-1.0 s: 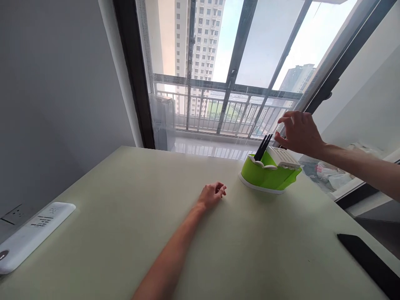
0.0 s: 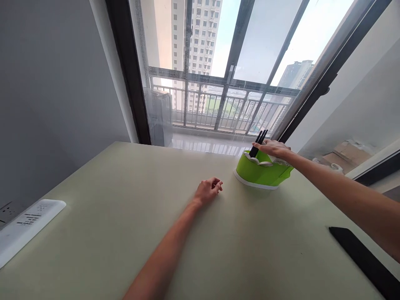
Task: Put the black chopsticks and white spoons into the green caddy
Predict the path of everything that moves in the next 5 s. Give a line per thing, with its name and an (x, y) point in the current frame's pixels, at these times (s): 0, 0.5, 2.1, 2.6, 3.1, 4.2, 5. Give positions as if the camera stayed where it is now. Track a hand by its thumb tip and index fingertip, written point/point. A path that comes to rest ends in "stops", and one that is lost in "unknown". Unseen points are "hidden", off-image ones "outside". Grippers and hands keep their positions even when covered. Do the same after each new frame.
green utensil caddy: (263, 170) (254, 171) (221, 182) (218, 179) stops
bunch of black chopsticks: (257, 146) (257, 146) (257, 146) (257, 146) (203, 158) (214, 146) (226, 135)
left hand: (223, 183)/(223, 187) (219, 177)/(219, 179) (181, 165)/(198, 171) (175, 162)/(191, 164) (175, 161)/(191, 165) unknown
right hand: (252, 142)/(264, 143) (244, 143)/(255, 144) (210, 145)/(225, 135) (205, 135)/(224, 128) (194, 129)/(199, 132) (232, 103)/(230, 122) (252, 104)/(258, 109)

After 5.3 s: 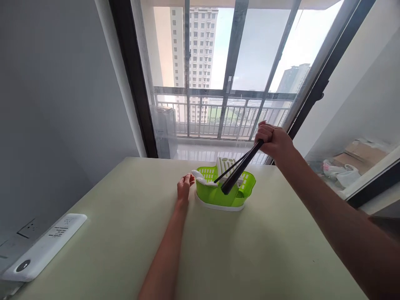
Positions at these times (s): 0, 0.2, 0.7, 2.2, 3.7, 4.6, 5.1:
bunch of black chopsticks: (242, 164) (247, 228) (232, 253) (152, 242) (147, 252) (129, 248) (134, 252)
left hand: (191, 173)/(194, 177) (190, 182)/(190, 184) (222, 247)/(229, 255) (162, 249)/(158, 237) (155, 247)/(155, 234) (131, 243)/(129, 232) (134, 242)/(133, 232)
right hand: (260, 127)/(270, 126) (257, 160)/(265, 162) (250, 200)/(252, 206) (256, 275)/(249, 273) (252, 279)/(246, 275) (252, 281)/(246, 275) (255, 282)/(248, 277)

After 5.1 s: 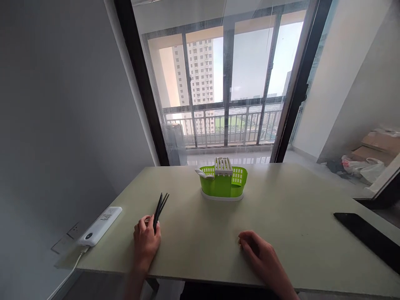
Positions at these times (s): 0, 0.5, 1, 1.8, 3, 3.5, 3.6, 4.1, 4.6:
bunch of white spoons: (202, 173) (202, 173) (202, 173) (205, 174) (180, 161) (172, 210) stops
left hand: (156, 223)/(155, 217) (158, 223)/(154, 216) (181, 205)/(177, 192) (213, 179)/(207, 171) (174, 149)/(171, 162) (180, 195)/(166, 200) (181, 196)/(167, 199) (181, 200)/(169, 202) (179, 200)/(170, 200)

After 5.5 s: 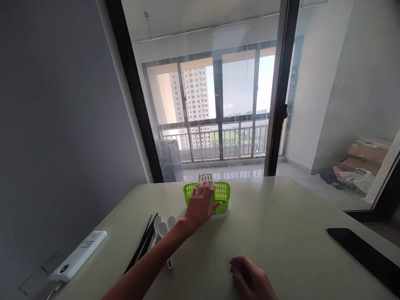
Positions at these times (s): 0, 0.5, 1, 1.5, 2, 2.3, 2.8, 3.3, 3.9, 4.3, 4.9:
green utensil caddy: (207, 197) (168, 196) stops
left hand: (218, 203)/(216, 187) (170, 195)/(169, 185) (196, 259)/(196, 268) (201, 274)/(196, 288) (198, 271)/(187, 287) (195, 271)/(185, 287) (195, 272)/(184, 289) (194, 275)/(183, 294) stops

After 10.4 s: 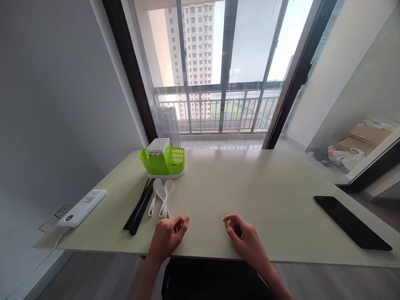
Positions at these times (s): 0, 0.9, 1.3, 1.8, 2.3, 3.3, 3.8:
bunch of black chopsticks: (140, 206) (140, 206) (140, 206) (140, 206) (144, 203) (134, 202) (131, 199)
left hand: (189, 220)/(181, 232) (184, 218)/(177, 231) (134, 216)/(125, 218) (147, 205)/(133, 195) (142, 201)/(134, 195) (130, 200)/(129, 201) (133, 191)/(132, 193)

